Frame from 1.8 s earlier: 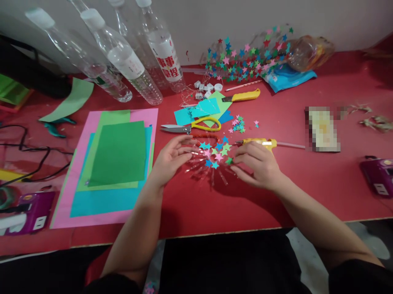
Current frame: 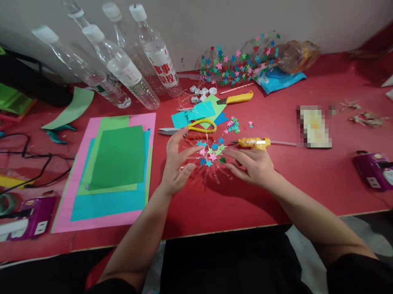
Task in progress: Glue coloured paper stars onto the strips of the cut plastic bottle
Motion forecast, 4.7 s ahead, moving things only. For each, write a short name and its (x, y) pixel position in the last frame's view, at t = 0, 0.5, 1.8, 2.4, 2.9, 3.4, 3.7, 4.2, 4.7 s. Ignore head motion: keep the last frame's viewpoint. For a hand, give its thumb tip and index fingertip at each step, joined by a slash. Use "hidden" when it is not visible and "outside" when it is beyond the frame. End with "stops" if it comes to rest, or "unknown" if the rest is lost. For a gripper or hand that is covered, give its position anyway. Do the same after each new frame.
cut plastic bottle with paper stars on its strips: (211, 156) (211, 156) (209, 156) (209, 155) (211, 154) (211, 154) (210, 152) (209, 146) (211, 146)
left hand: (195, 166)/(205, 148) (210, 167)/(215, 141) (178, 143)/(189, 144) (177, 144)/(175, 144) (205, 161)/(203, 147) (209, 162)/(207, 152) (210, 163)/(208, 158) (216, 159)/(214, 152) (217, 158)/(213, 152)
right hand: (227, 164)/(223, 154) (223, 167)/(218, 155) (225, 168)/(229, 168) (237, 149)/(236, 152) (230, 152)/(227, 155) (222, 162)/(221, 161) (223, 159)/(224, 158) (230, 156)/(230, 154) (234, 152)/(231, 153)

